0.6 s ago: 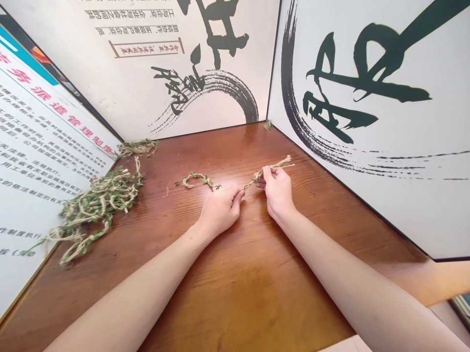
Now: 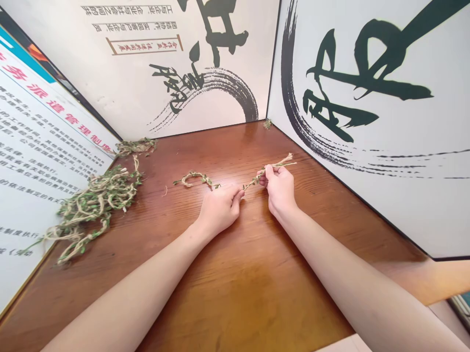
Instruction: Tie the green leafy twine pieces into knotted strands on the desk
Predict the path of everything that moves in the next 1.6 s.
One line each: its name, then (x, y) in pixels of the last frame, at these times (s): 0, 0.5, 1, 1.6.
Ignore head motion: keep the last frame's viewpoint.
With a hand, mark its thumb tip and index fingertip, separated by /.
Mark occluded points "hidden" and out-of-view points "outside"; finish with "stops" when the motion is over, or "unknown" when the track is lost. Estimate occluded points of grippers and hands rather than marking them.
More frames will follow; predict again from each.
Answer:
green leafy twine strand: (245, 187) (245, 186) (245, 186) (227, 190)
left hand: (240, 193)/(238, 201) (240, 193)/(238, 200) (240, 194)/(237, 202) (220, 185)/(218, 189)

